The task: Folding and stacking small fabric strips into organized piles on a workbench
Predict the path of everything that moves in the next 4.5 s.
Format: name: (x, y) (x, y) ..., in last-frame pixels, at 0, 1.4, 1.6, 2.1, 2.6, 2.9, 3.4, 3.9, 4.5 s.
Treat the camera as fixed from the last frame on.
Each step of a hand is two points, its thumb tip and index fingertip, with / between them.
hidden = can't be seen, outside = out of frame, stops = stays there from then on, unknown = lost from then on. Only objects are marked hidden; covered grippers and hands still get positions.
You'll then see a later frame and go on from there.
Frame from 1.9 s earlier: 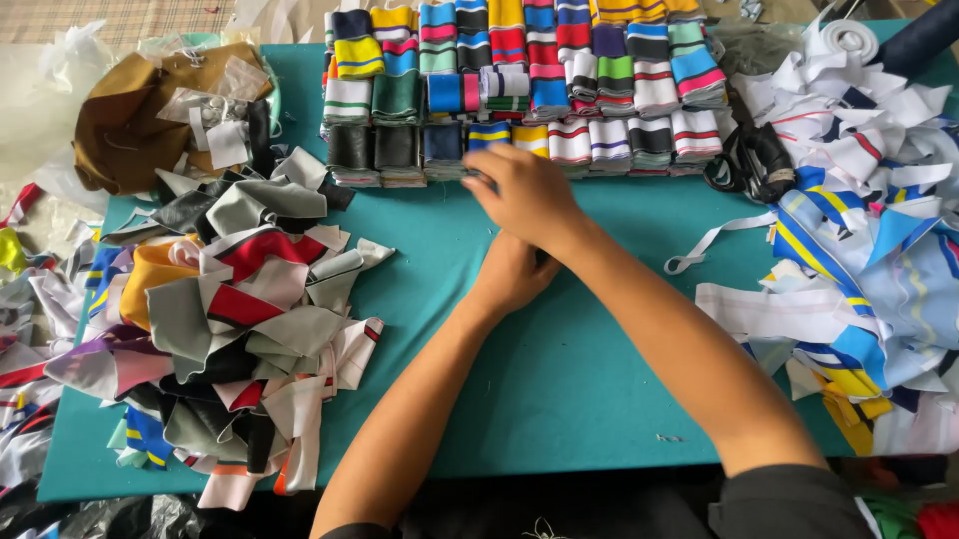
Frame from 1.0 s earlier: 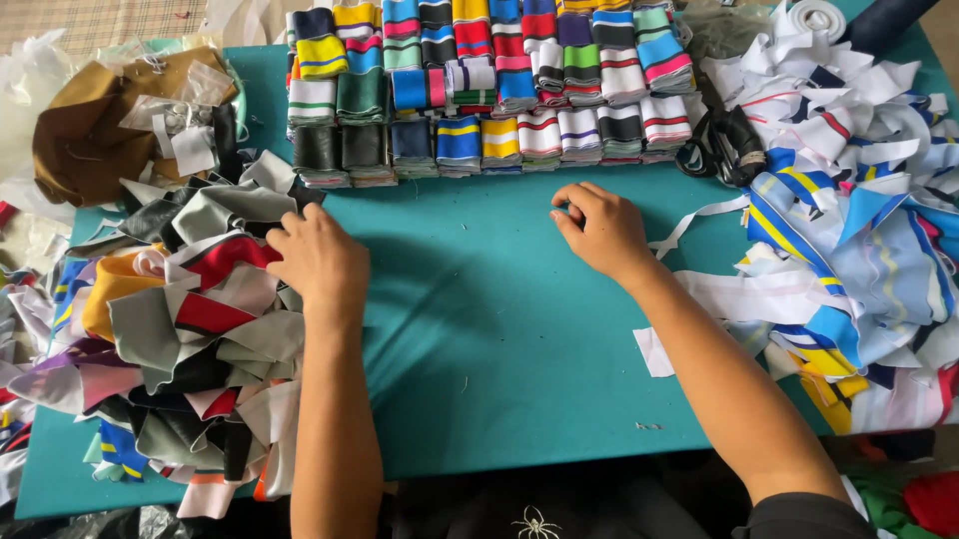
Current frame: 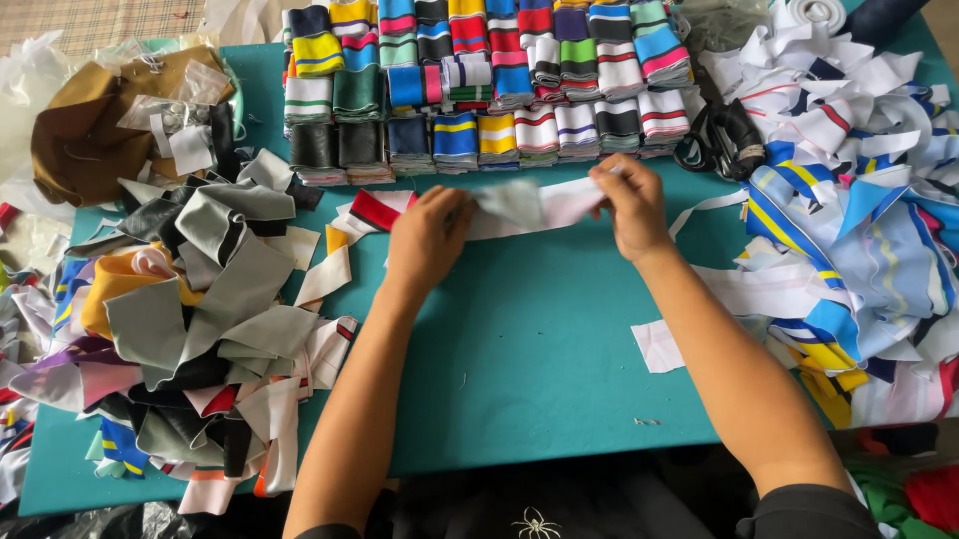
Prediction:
black and gray fabric strip: (509, 202) (505, 226) (470, 215) (507, 183) (508, 200) (506, 192) (496, 194) (526, 160) (560, 167)
left hand: (472, 209)/(469, 207) (492, 227)/(498, 173) (439, 194)/(423, 123) (377, 171)/(393, 152) (344, 169)/(345, 155) (322, 197)/(318, 174) (296, 196)/(285, 173) (322, 160)/(327, 176) (410, 186)/(376, 201)
right hand: (595, 172)/(595, 183) (514, 260)/(526, 189) (501, 266)/(514, 256) (578, 206)/(569, 182) (617, 227)/(611, 230) (659, 196)/(648, 178) (667, 217)/(665, 207) (701, 142)/(698, 135) (755, 109)/(744, 127)

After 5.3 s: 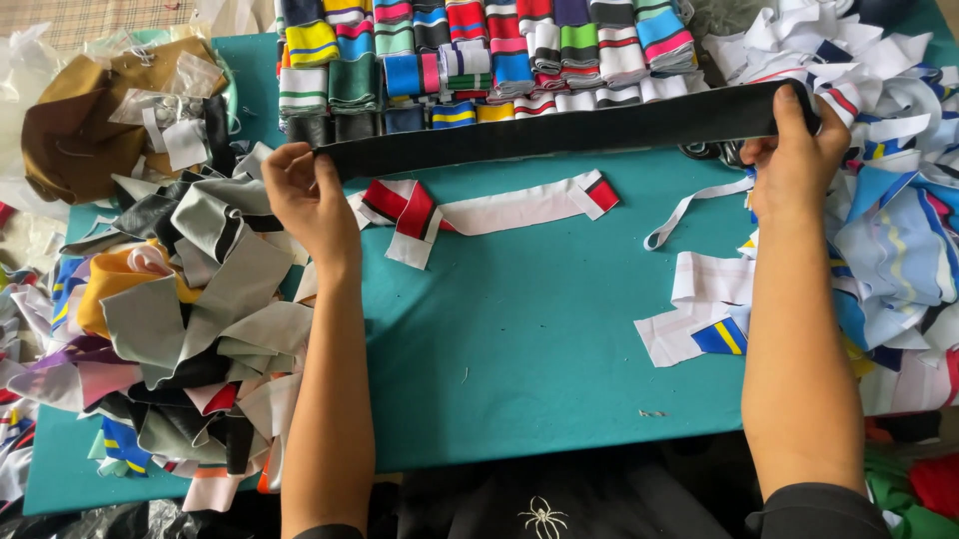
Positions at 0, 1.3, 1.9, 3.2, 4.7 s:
black and gray fabric strip: (554, 133) (491, 232) (523, 237) (541, 283) (524, 280)
left hand: (320, 160)/(307, 154) (304, 158)/(287, 152) (525, 238)/(513, 212) (530, 247)/(525, 218) (514, 206)/(518, 224)
right hand: (786, 86)/(782, 99) (642, 177)/(650, 183) (540, 240)/(530, 228) (589, 197)/(583, 169) (536, 220)/(530, 217)

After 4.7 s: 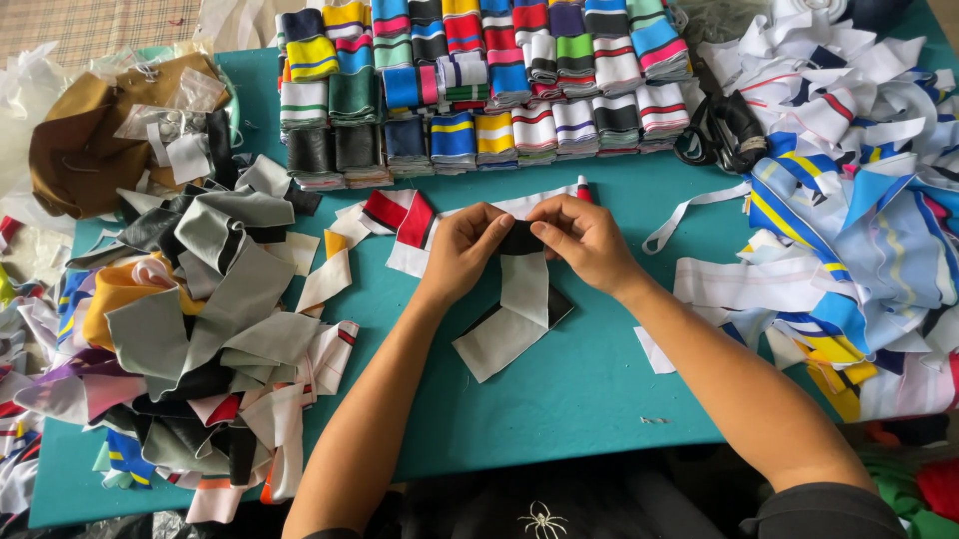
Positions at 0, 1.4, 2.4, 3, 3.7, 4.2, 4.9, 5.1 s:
black and gray fabric strip: (523, 284) (525, 277) (528, 266) (530, 257) (526, 257) (532, 247) stops
left hand: (512, 211)/(517, 229) (518, 235)/(523, 230) (518, 212)/(517, 189) (508, 195)/(510, 200) (520, 198)/(519, 196) (523, 212)/(517, 211) (519, 210)/(519, 195) (519, 207)/(515, 189)
right hand: (534, 225)/(528, 222) (535, 232)/(527, 225) (526, 206)/(517, 207) (523, 195)/(523, 209) (524, 193)/(519, 196) (525, 204)/(521, 201) (550, 192)/(530, 184) (529, 200)/(522, 190)

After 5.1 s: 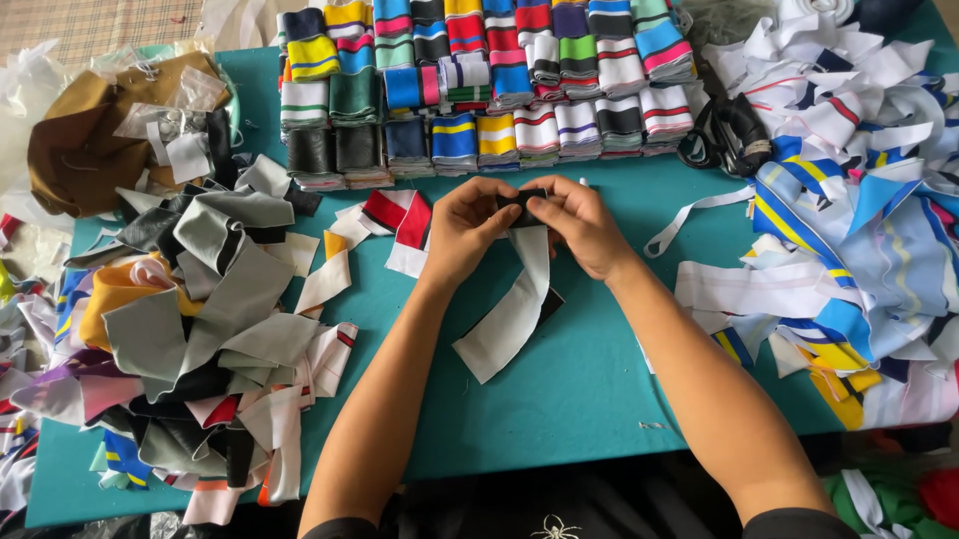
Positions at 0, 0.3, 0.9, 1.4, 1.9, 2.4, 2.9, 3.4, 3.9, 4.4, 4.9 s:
black and gray fabric strip: (532, 252) (526, 251) (519, 248) (514, 252) (519, 244) stops
left hand: (522, 209)/(518, 191) (524, 213)/(519, 209) (511, 207)/(516, 202) (520, 209)/(518, 190) (522, 208)/(519, 205) (513, 207)/(516, 203) (507, 199)/(504, 185) (522, 206)/(515, 172) (527, 207)/(529, 202) (506, 194)/(512, 188) (515, 203)/(515, 197)
right hand: (533, 202)/(525, 191) (530, 196)/(526, 196) (536, 203)/(535, 199) (548, 195)/(528, 178) (542, 192)/(537, 194) (537, 201)/(534, 194) (543, 200)/(535, 150) (539, 198)/(536, 192) (538, 200)/(538, 196) (525, 206)/(518, 205) (533, 202)/(527, 201)

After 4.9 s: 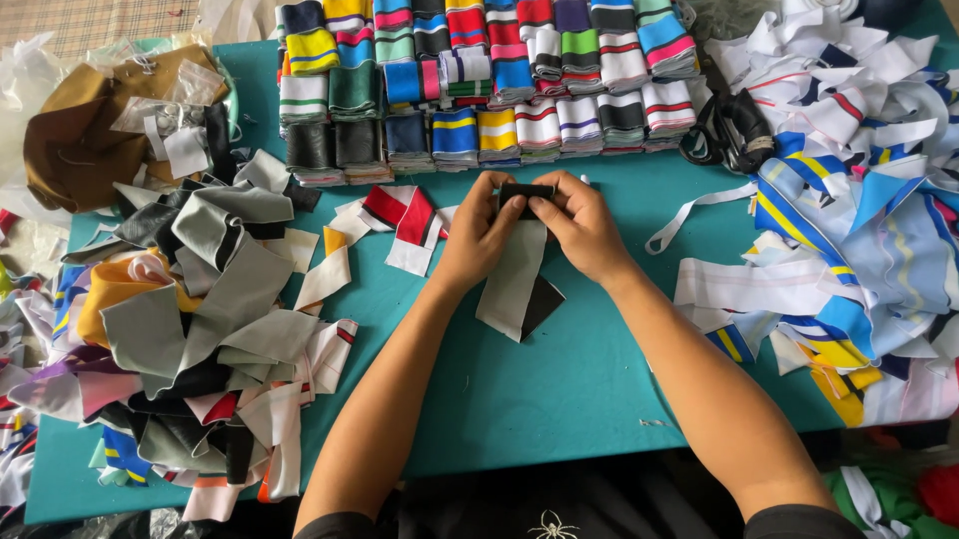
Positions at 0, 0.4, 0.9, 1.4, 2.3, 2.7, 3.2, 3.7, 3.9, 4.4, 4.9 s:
left hand: (516, 199)/(515, 193) (530, 210)/(527, 202) (495, 192)/(518, 206) (527, 215)/(525, 200) (530, 202)/(528, 198) (527, 205)/(524, 200) (528, 203)/(527, 197) (528, 207)/(529, 205) stops
right hand: (533, 198)/(528, 197) (535, 195)/(531, 190) (552, 198)/(533, 190) (536, 197)/(524, 175) (534, 199)/(529, 203) (533, 201)/(531, 204) (533, 200)/(530, 202) (532, 205)/(526, 197) (542, 211)/(538, 201) (553, 197)/(534, 176) (531, 207)/(529, 200)

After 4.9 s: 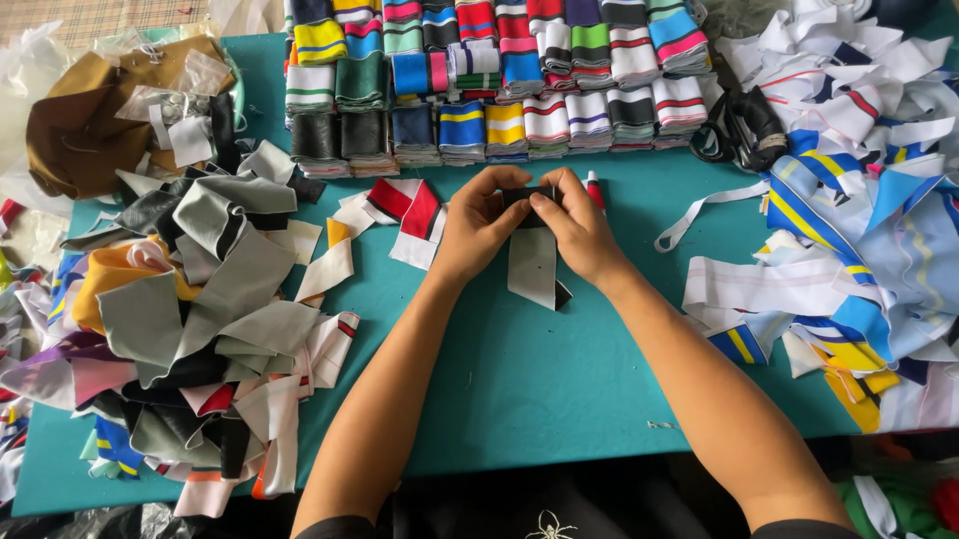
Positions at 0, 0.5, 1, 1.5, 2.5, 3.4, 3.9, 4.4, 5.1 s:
black and gray fabric strip: (532, 229) (534, 217) (535, 214) (535, 216) (540, 214) (539, 222) (529, 208) (536, 192) (549, 210)
left hand: (532, 200)/(531, 176) (526, 196)/(525, 200) (536, 202)/(533, 201) (531, 201)/(531, 198) (539, 208)/(533, 170) (512, 203)/(534, 199) (531, 204)/(531, 187) (536, 201)/(538, 196) (529, 203)/(544, 195)
right hand: (536, 196)/(534, 190) (540, 197)/(543, 196) (540, 198)/(535, 187) (547, 202)/(542, 191) (549, 200)/(545, 187) (562, 199)/(547, 193) (546, 199)/(523, 167) (550, 192)/(543, 183) (558, 189)/(542, 177)

